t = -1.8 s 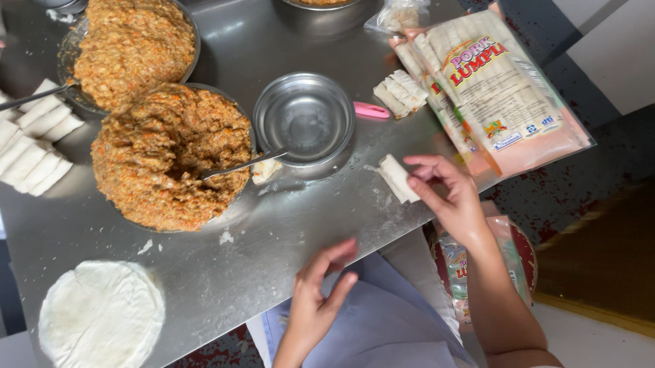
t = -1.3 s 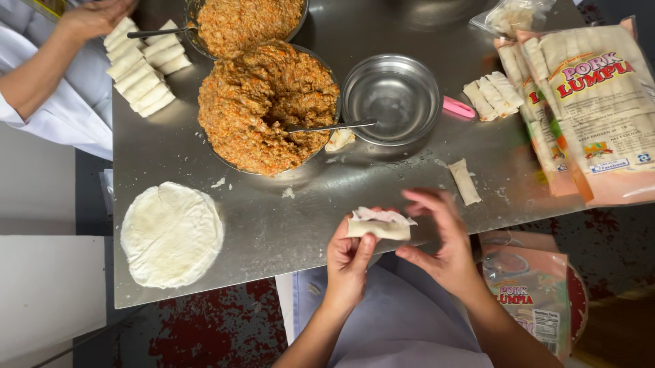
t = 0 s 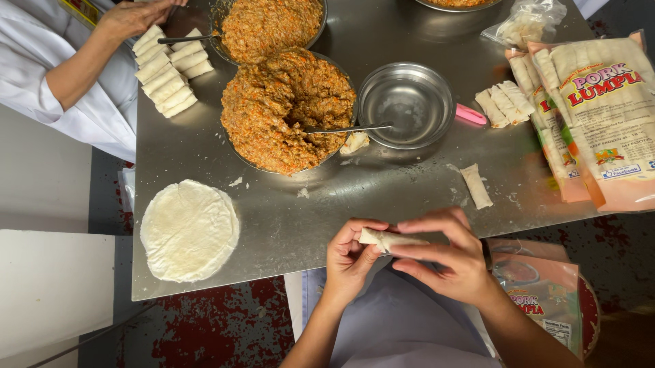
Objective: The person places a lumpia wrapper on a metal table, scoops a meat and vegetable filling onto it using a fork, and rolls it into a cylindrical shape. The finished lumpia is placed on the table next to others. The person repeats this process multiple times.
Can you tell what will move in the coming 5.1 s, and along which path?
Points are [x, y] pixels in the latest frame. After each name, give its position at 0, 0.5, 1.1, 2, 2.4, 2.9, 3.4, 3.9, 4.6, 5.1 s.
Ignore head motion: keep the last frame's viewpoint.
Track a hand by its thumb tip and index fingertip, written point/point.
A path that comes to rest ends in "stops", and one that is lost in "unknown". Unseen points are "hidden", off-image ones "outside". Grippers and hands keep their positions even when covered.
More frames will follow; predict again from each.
rolled lumpia: [392, 242] [402, 249] [401, 247] [368, 221] [388, 229] [392, 226] [386, 222] [397, 231] [399, 233] [421, 235]
left hand: [382, 244]/[382, 227] [391, 256]/[387, 240] [395, 256]/[385, 240] [357, 229]/[351, 207] [379, 237]/[375, 221] [383, 236]/[379, 222] [378, 234]/[374, 222] [386, 237]/[384, 223] [389, 237]/[388, 223] [416, 238]/[416, 223]
right hand: [396, 265]/[394, 246] [389, 268]/[392, 254] [405, 272]/[403, 273] [417, 283]/[417, 271] [409, 235]/[413, 213] [407, 243]/[403, 235] [414, 285]/[410, 275] [430, 233]/[432, 214] [421, 288]/[416, 281] [420, 247]/[422, 222]

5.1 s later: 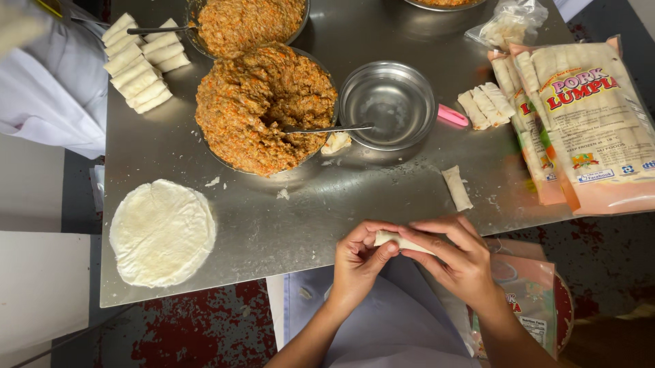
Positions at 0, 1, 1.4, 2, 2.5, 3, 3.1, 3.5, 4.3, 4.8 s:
rolled lumpia: [403, 242] [398, 246] [392, 246] [397, 224] [401, 238] [474, 178] [473, 179] [467, 187] stops
thin round lumpia wrapper: [163, 233] [163, 233] [163, 233] [163, 233] [163, 233] [163, 233] [163, 233] [163, 233] [155, 247] [177, 253]
left hand: [399, 245]/[399, 229] [414, 257]/[410, 226] [407, 257]/[407, 230] [381, 233]/[377, 213] [323, 236]/[320, 225] [325, 236]/[321, 225] [319, 238]/[316, 227] [200, 252]/[195, 247] [122, 230]/[91, 235] [160, 238]/[175, 225]
right hand: [403, 254]/[404, 230] [415, 250]/[425, 232] [404, 253]/[414, 238] [408, 235]/[411, 215] [406, 241]/[400, 211] [469, 182]/[480, 160] [461, 186]/[480, 156] [478, 192]/[504, 168] [330, 247]/[322, 237] [328, 252]/[321, 230]

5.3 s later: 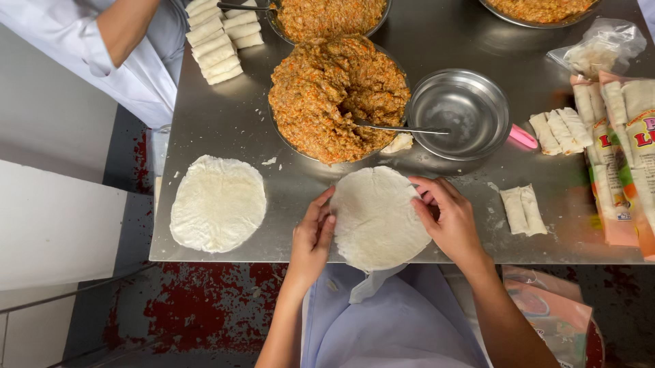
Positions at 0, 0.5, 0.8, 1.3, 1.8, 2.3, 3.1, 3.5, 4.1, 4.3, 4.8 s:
thin round lumpia wrapper: [380, 218] [382, 213] [382, 213] [375, 216] [377, 217] [379, 218] [380, 222] [379, 217] [370, 210] [363, 214] [319, 244]
left hand: [335, 216]/[333, 189] [346, 216]/[331, 187] [347, 212]/[331, 189] [405, 223]/[391, 200] [405, 225]/[389, 201] [398, 228]/[389, 204] [415, 255]/[390, 209] [403, 241]/[394, 205] [379, 238]/[371, 221] [347, 268]/[345, 269] [328, 259]/[315, 249]
right hand: [414, 202]/[414, 180] [412, 198]/[419, 191] [412, 198]/[420, 196] [419, 222]/[411, 217] [413, 223]/[413, 215] [407, 220]/[414, 206] [414, 218]/[417, 216] [413, 246]/[423, 198] [404, 248]/[383, 227] [392, 255]/[381, 248] [330, 257]/[320, 252]

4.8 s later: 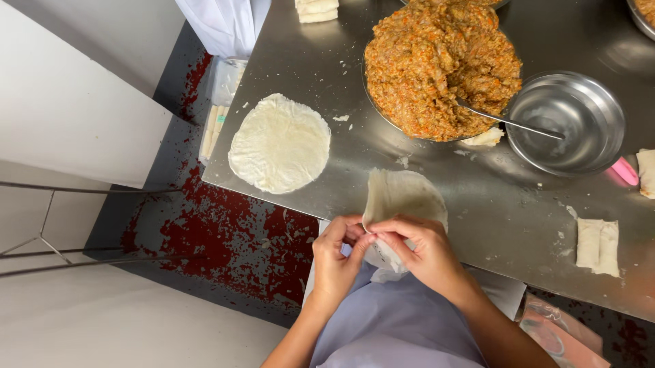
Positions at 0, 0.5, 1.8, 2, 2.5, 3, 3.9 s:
thin round lumpia wrapper: [404, 215] [394, 217] [389, 231] [388, 234] [390, 238] [398, 238] [395, 211]
left hand: [378, 234]/[367, 220] [354, 223]/[351, 224] [357, 206]/[352, 215] [377, 217]/[366, 196] [370, 209]/[367, 209] [387, 212]/[375, 194] [342, 183]/[339, 189]
right hand: [382, 232]/[374, 225] [394, 213]/[387, 204] [390, 220]/[380, 206] [387, 221]/[379, 208] [389, 217]/[394, 202] [415, 213]/[405, 203] [434, 184]/[441, 184]

